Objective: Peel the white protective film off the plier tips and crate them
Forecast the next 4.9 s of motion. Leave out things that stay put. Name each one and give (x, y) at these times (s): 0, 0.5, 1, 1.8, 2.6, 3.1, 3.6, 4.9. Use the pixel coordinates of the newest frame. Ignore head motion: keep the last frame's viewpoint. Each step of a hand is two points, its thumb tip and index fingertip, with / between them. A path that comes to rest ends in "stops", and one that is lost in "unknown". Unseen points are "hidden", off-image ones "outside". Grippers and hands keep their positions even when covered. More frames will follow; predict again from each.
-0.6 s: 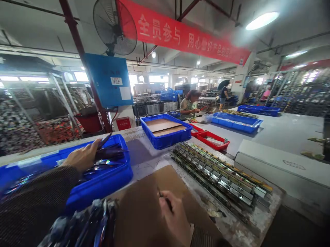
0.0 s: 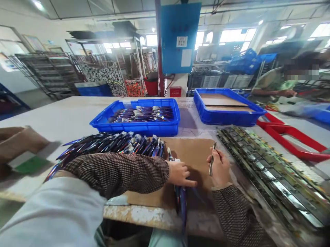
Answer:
small metal knife: (212, 159) (199, 164) (199, 165) (160, 233) (148, 246) outside outside (196, 221)
iridescent tapered piece with white-wrapped tip: (177, 192) (176, 183) (169, 174) (146, 210) (134, 225) (132, 239) outside (148, 151)
left hand: (188, 182)/(196, 185) (175, 173)/(181, 166) (171, 181)/(167, 165) (141, 220)/(152, 212) (131, 237)/(143, 222) outside/(136, 229) outside/(137, 244) (154, 157)/(153, 157)
right hand: (213, 150)/(210, 149) (195, 153)/(194, 157) (194, 155)/(193, 157) (157, 238)/(156, 238) outside outside outside (190, 205)/(189, 202)

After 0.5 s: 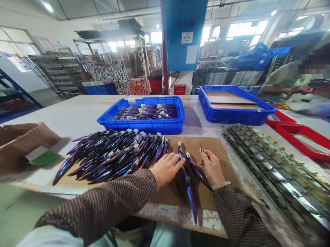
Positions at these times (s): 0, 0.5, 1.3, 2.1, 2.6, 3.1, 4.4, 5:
small metal knife: (204, 161) (203, 163) (165, 226) (153, 237) (152, 245) (158, 240) (200, 216) hidden
iridescent tapered piece with white-wrapped tip: (180, 180) (173, 171) (151, 203) (140, 216) (138, 229) (138, 241) (153, 148) hidden
iridescent tapered piece with white-wrapped tip: (191, 198) (191, 198) (191, 198) (191, 198) (191, 198) (191, 198) (191, 198) (184, 186)
left hand: (179, 170)/(186, 163) (175, 177)/(171, 162) (146, 212)/(157, 206) (137, 227)/(148, 214) (137, 242)/(142, 220) outside/(143, 234) (159, 154)/(158, 154) (170, 174)/(169, 169)
right hand: (200, 150)/(198, 154) (198, 152)/(198, 155) (162, 230)/(161, 230) (151, 240)/(149, 245) outside (153, 242)/(151, 239) (195, 201)/(193, 198) (187, 193)/(188, 185)

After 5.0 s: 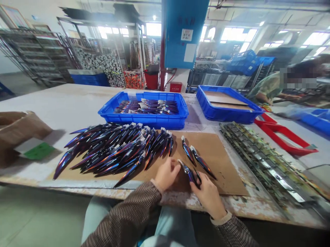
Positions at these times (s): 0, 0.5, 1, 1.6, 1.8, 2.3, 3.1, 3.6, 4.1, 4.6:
small metal knife: hidden hidden (177, 211) (169, 217) (170, 222) (169, 224) (165, 221) (168, 221) (179, 215) (216, 194)
iridescent tapered piece with white-wrapped tip: (190, 175) (179, 177) (161, 206) (159, 204) (159, 209) (159, 217) (153, 212) (158, 215) (159, 226) (148, 178)
left hand: (178, 164)/(177, 161) (183, 174)/(180, 172) (165, 196)/(167, 194) (161, 210)/(166, 199) (160, 217)/(162, 202) (159, 229)/(162, 210) (155, 219)/(158, 208) (158, 225)/(161, 211) (161, 243)/(166, 219) (149, 181)/(149, 170)
right hand: (193, 181)/(193, 174) (182, 187)/(181, 178) (175, 209)/(173, 219) (169, 218)/(167, 232) (169, 224)/(166, 238) (169, 229)/(165, 241) (165, 226)/(162, 239) (167, 224)/(163, 234) (176, 217)/(176, 232) (214, 184)/(207, 185)

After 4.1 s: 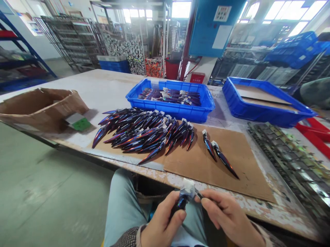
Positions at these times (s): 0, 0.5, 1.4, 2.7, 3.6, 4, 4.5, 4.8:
small metal knife: (202, 198) (241, 188) hidden (189, 199) (190, 208) (198, 201) (250, 189) (234, 172)
iridescent tapered piece with white-wrapped tip: (181, 202) (169, 161) (185, 132) hidden hidden hidden hidden hidden
iridescent tapered piece with white-wrapped tip: (209, 145) (209, 145) (208, 142) (180, 182) (180, 195) (180, 202) (160, 173) (176, 135)
left hand: (184, 215)/(188, 198) (171, 163)/(171, 154) (188, 137)/(188, 134) (181, 188)/(185, 186) (181, 205)/(184, 192) (182, 215)/(188, 201) (163, 178)/(166, 173) (175, 141)/(176, 134)
right hand: (201, 199)/(197, 211) (240, 179)/(230, 179) (206, 150)/(207, 147) (191, 199)/(186, 212) (192, 210)/(188, 226) (200, 201)/(194, 216) (239, 179)/(231, 184) (227, 168)/(225, 167)

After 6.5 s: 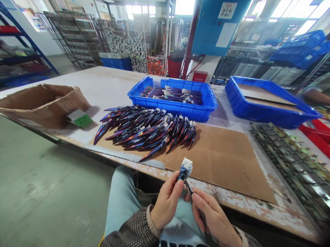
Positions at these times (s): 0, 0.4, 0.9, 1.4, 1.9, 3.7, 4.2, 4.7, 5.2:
small metal knife: (190, 191) (194, 199) (203, 196) (235, 181) (226, 163) hidden hidden hidden hidden
iridescent tapered piece with white-wrapped tip: (182, 176) (183, 188) (184, 199) (164, 159) (169, 117) hidden hidden hidden hidden
left hand: (182, 181)/(186, 175) (181, 199)/(183, 182) (183, 209)/(191, 194) (163, 162)/(165, 157) (175, 124)/(172, 120) (157, 103)/(163, 104) (158, 98)/(164, 101) (163, 99)/(162, 102) (164, 99)/(162, 102)
right hand: (192, 192)/(188, 205) (195, 202)/(191, 215) (205, 199)/(200, 213) (235, 172)/(226, 177) (225, 163)/(221, 166) unknown

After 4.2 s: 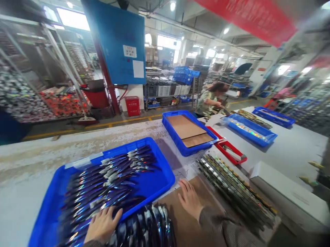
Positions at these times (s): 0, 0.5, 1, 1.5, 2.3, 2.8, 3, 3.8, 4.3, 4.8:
bunch of iridescent white-tipped pieces: hidden (141, 169) (141, 169) (141, 169) (180, 177) (209, 231) (202, 235) (199, 246) stops
bunch of iridescent white-tipped pieces: hidden hidden hidden hidden (146, 178) (146, 178) (146, 178) (146, 178) (142, 173) (142, 172)
left hand: (113, 224)/(123, 211) (122, 214)/(120, 209) (123, 215)/(120, 211) (124, 214)/(120, 216) (125, 211)/(120, 216) (125, 210)/(119, 213) (125, 210)/(119, 213) (125, 212)/(121, 216) (126, 216)/(121, 219) (125, 215)/(121, 220)
right hand: (183, 194)/(177, 183) (146, 171)/(144, 164) (143, 173)/(143, 167) (143, 175)/(144, 169) (182, 190)/(186, 176) (211, 241)/(216, 231) outside/(209, 234) (166, 198)/(169, 181) (145, 178)/(146, 170) (145, 177)/(146, 171)

